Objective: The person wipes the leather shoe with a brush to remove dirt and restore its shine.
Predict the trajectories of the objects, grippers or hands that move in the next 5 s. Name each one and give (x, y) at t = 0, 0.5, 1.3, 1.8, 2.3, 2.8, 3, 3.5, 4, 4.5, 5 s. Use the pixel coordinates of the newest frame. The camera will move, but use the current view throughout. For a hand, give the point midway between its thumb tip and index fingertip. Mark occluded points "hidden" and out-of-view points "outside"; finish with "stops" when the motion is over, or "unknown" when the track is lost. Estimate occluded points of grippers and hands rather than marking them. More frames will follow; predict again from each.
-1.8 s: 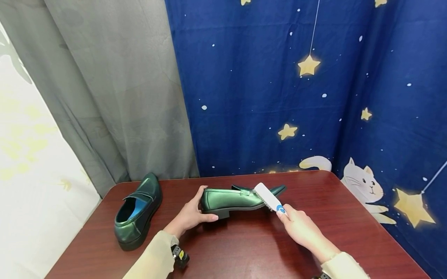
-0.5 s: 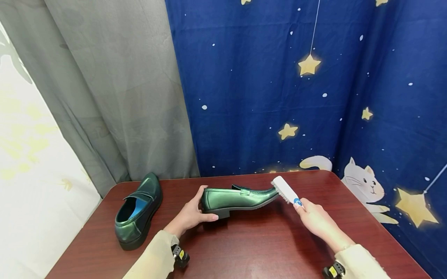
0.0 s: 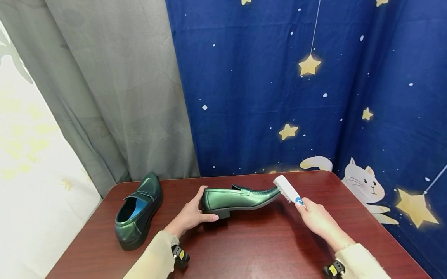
white shoe brush: (290, 191) (291, 191) (288, 194) (286, 194) (280, 197) (275, 199) (272, 201) (264, 203) (257, 205) (251, 205) (241, 206)
right hand: (295, 207) (295, 205) (292, 210) (290, 212) (285, 215) (280, 218) (277, 219) (269, 222) (263, 224) (256, 224) (246, 223)

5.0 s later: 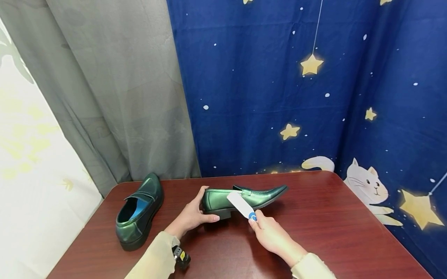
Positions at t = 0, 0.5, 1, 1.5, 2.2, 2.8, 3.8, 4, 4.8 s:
white shoe brush: (242, 207) (236, 207) (230, 207) (223, 205) (218, 204) (220, 203) (234, 204) (237, 204) (248, 203)
right hand: (248, 224) (240, 223) (234, 224) (228, 222) (223, 220) (226, 221) (239, 221) (242, 221) (253, 220)

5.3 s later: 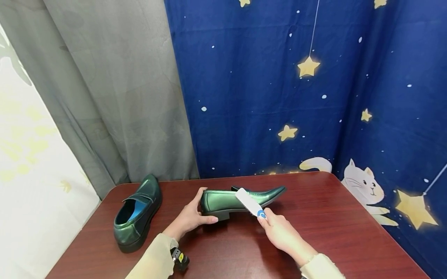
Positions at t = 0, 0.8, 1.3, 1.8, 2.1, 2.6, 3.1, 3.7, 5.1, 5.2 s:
white shoe brush: (251, 204) (262, 202) (269, 200) (278, 195) (279, 194) (283, 190) (285, 188) (282, 189) (270, 196) (269, 197)
right hand: (257, 222) (268, 219) (275, 217) (283, 212) (284, 209) (289, 206) (289, 203) (286, 205) (275, 213) (274, 215)

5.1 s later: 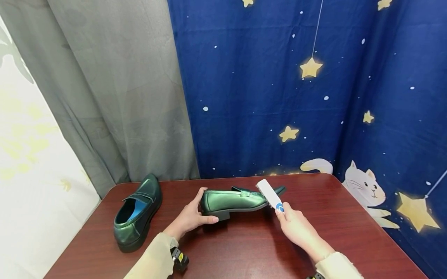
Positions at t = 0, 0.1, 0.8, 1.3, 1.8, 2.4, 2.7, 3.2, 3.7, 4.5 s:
white shoe brush: (271, 197) (270, 198) (262, 201) (257, 203) (251, 205) (237, 207) (230, 207) (219, 208) (210, 208) (215, 207)
right hand: (276, 214) (274, 215) (267, 220) (261, 221) (256, 223) (240, 223) (234, 223) (224, 224) (215, 224) (222, 224)

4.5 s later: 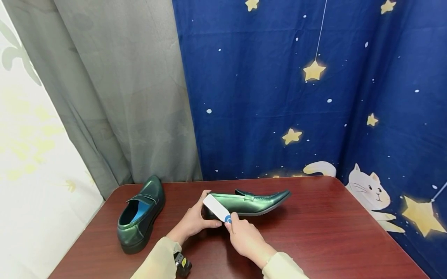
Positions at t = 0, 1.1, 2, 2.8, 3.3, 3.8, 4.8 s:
white shoe brush: (219, 209) (237, 208) (248, 207) (262, 206) (270, 204) (275, 202) (288, 203)
right hand: (225, 226) (242, 225) (254, 225) (268, 224) (276, 223) (281, 221) (293, 222)

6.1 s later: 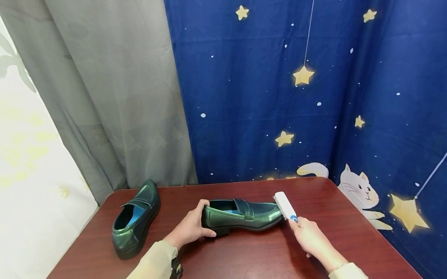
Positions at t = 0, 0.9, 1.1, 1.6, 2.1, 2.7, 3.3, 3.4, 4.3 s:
white shoe brush: (286, 208) (275, 211) (271, 212) (265, 211) (258, 210) (247, 210) (252, 210) (254, 210) (273, 211)
right hand: (289, 227) (277, 229) (274, 229) (267, 228) (260, 226) (252, 227) (257, 228) (258, 228) (277, 228)

